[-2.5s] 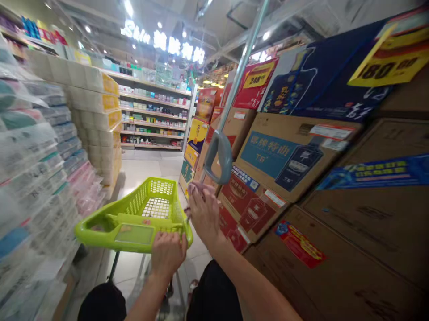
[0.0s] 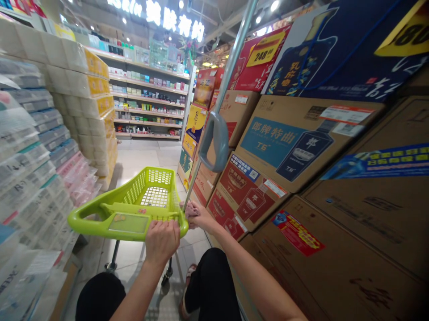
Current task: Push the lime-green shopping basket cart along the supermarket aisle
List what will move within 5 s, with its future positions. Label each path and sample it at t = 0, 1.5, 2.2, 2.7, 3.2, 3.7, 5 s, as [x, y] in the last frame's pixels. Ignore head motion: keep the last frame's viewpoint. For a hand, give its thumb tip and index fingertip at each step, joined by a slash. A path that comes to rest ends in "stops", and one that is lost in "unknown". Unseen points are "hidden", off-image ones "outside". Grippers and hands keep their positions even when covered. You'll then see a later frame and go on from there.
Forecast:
lime-green shopping cart: [141, 207] [148, 205] [151, 204] [152, 206] [149, 206] [150, 206] [146, 210]
small pink cloth: [192, 211] [197, 215] [196, 221] [178, 232] [172, 231] [190, 229] hidden
left hand: [176, 224]/[174, 232] [179, 228]/[166, 220] [182, 224]/[172, 217] [176, 220]/[175, 216] [169, 221]/[172, 207] [170, 225]/[173, 209] [167, 229]/[171, 210]
right hand: [190, 219]/[189, 213] [197, 220]/[195, 219] [196, 226]/[193, 224] [186, 231]/[185, 223] [176, 232]/[176, 226] [188, 227]/[188, 213] unknown

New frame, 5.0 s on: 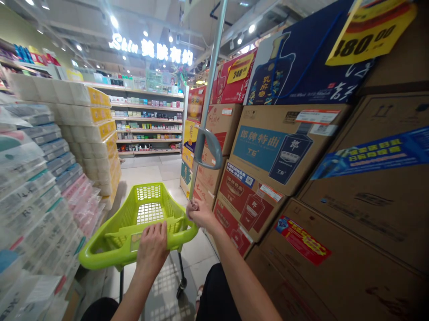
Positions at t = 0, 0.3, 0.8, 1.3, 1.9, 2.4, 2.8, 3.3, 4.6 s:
lime-green shopping cart: [142, 225] [139, 225] [134, 229] [136, 228] [133, 229] [143, 222] [145, 223] [147, 226] hidden
small pink cloth: hidden [177, 217] [168, 235] [170, 236] [177, 214] [177, 207] [177, 205] [178, 202] [150, 205]
left hand: [163, 243]/[166, 224] [172, 245]/[169, 219] [169, 238]/[166, 227] [170, 238]/[167, 227] [177, 238]/[161, 218] [153, 226]/[142, 229] stops

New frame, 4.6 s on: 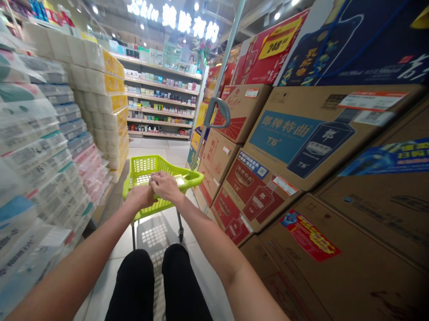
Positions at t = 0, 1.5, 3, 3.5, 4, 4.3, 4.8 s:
lime-green shopping cart: hidden [155, 183] [160, 181] [159, 182] [161, 185] [161, 186] [164, 183]
small pink cloth: [157, 178] [176, 195] [199, 176] [199, 177] [206, 198] [202, 185] [196, 181]
right hand: [156, 179]/[156, 180] [170, 197]/[175, 189] [194, 168]/[197, 166] [196, 180]/[194, 179] [213, 194]/[207, 188] [200, 182]/[198, 180] [196, 180]/[194, 179]

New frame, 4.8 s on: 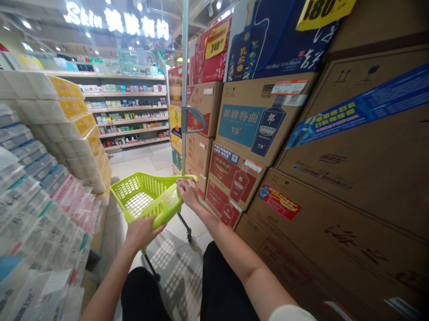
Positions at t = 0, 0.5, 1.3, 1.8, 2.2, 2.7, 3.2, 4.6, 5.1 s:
lime-green shopping cart: [151, 198] [145, 204] [147, 209] [149, 209] [149, 204] [147, 202] [144, 204] [146, 219] [147, 225]
small pink cloth: [181, 185] [168, 191] hidden hidden [177, 205] [189, 193] [190, 189] [183, 201] hidden
left hand: [163, 224]/[152, 225] [173, 221]/[161, 223] [181, 221]/[171, 224] [184, 221]/[174, 224] [184, 217]/[174, 221] [165, 228]/[161, 226] [171, 228]/[169, 221] [176, 228]/[173, 227] [178, 234]/[177, 232]
right hand: [180, 185]/[178, 184] [167, 193]/[164, 192] unknown

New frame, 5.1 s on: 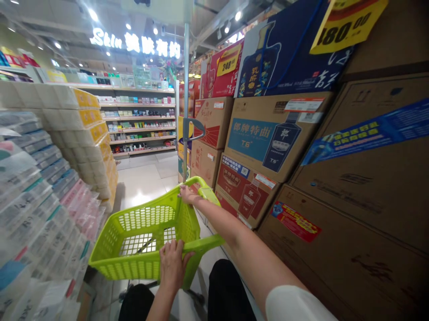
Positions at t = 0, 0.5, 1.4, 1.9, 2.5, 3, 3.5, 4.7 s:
lime-green shopping cart: [153, 236] [150, 235] [148, 233] [148, 230] [146, 232] [148, 235] [147, 234] [136, 232]
small pink cloth: hidden hidden [210, 218] [214, 220] [213, 220] [219, 212] [212, 216] [193, 227]
left hand: [185, 249]/[183, 246] [183, 246]/[180, 243] [182, 239]/[177, 235] [183, 235]/[178, 231] [186, 233]/[183, 231] [187, 233]/[187, 230] [179, 234]/[177, 229] [168, 227]/[168, 229]

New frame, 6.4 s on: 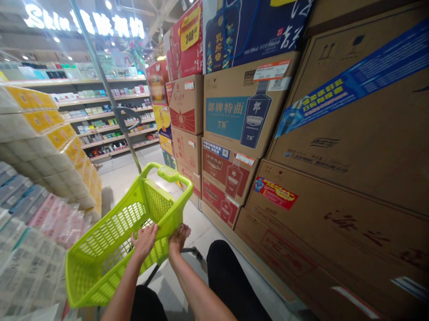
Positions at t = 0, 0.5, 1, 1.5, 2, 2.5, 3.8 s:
lime-green shopping cart: hidden [125, 233] [126, 235] [127, 234] [131, 233] [134, 228] [138, 228]
small pink cloth: hidden [182, 221] [178, 211] [173, 209] [169, 211] [162, 218] [153, 234]

